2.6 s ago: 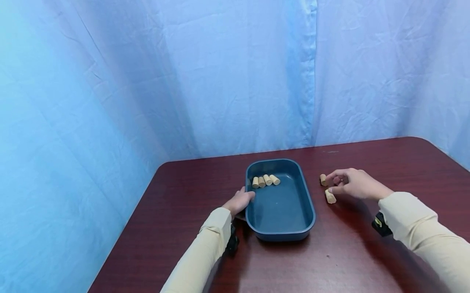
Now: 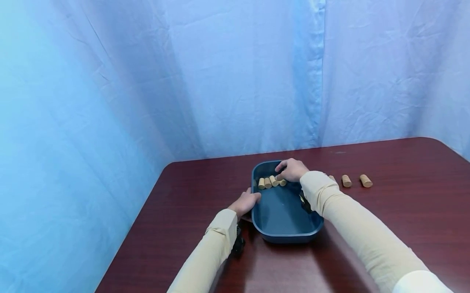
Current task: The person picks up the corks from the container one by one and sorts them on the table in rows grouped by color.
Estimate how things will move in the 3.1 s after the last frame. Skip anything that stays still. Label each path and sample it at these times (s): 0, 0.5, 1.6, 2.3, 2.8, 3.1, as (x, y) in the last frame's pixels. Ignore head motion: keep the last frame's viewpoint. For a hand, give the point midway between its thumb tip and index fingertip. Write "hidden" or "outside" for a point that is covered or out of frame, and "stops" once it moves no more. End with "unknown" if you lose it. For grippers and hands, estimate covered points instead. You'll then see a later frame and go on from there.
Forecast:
light tan cork: (282, 181) (280, 181) (281, 174) (275, 166) (286, 163) hidden

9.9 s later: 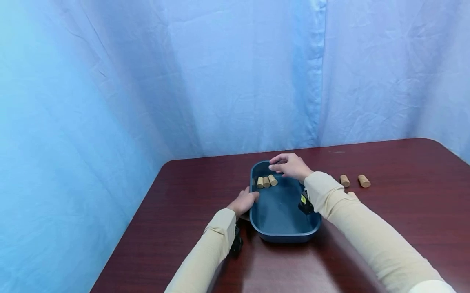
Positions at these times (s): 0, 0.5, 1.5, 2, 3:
right hand: (274, 165) (274, 171) (274, 177) (275, 179) (276, 173)

